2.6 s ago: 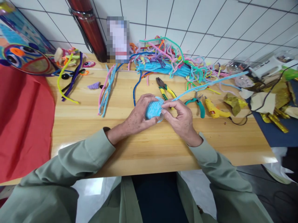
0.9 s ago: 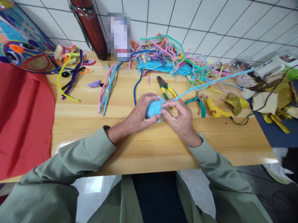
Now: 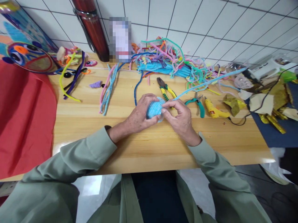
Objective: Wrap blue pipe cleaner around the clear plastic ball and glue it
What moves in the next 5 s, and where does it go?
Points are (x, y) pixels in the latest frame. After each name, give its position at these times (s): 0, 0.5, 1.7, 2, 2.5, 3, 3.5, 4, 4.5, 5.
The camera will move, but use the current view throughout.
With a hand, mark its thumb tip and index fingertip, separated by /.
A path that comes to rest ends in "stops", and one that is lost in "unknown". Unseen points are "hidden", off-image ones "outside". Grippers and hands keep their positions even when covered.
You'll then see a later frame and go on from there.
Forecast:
yellow hot glue gun: (213, 111) (213, 111) (213, 111) (213, 111) (220, 107) (183, 109) (180, 109) stops
left hand: (161, 117)/(160, 101) (161, 115)/(159, 102) (155, 113)/(153, 99) (153, 113)/(149, 99) (154, 113)/(151, 99) (153, 111)/(151, 97) stops
right hand: (163, 109)/(162, 108) (163, 108)/(162, 108) (210, 104)/(209, 102) (214, 109)/(213, 103) (218, 110)/(215, 103) (178, 114)/(178, 109) (176, 116)/(176, 114) (174, 118)/(173, 116) stops

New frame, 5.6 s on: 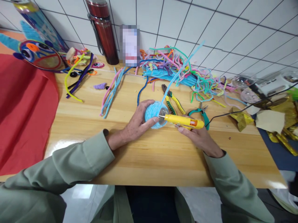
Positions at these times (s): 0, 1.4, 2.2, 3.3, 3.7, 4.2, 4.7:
yellow hot glue gun: (184, 121) (184, 122) (184, 121) (217, 117) (217, 121) stops
right hand: (176, 128)/(174, 126) (176, 127)/(175, 126) (176, 127)/(175, 126) (220, 124)/(217, 115) (179, 122)/(176, 115) (164, 121)/(156, 116) (164, 121)/(158, 113)

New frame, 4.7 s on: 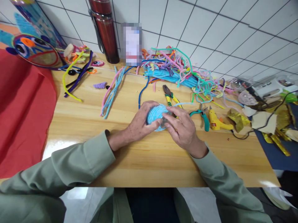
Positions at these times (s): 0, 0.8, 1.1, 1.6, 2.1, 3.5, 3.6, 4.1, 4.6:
right hand: (167, 123)/(161, 114) (161, 126)/(159, 115) (161, 126)/(159, 114) (161, 125)/(159, 114) (161, 126)/(159, 115) (159, 128)/(160, 114) stops

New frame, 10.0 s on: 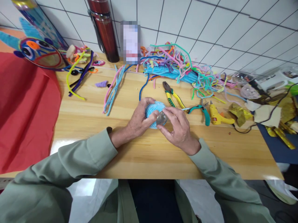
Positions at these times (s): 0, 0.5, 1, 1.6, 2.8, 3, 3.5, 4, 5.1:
left hand: (158, 112)/(155, 105) (158, 112)/(153, 104) (156, 111)/(153, 104) (156, 110)/(153, 105) (161, 119)/(158, 103) (160, 118)/(159, 104) (160, 115)/(158, 104) (159, 113)/(159, 103) (157, 114)/(155, 103)
right hand: (157, 125)/(161, 109) (157, 126)/(161, 109) (157, 125)/(160, 109) (156, 126)/(160, 110) (161, 125)/(162, 111) (161, 125)/(162, 111) (160, 125)/(161, 111) (160, 125)/(163, 109) (223, 120)/(217, 113)

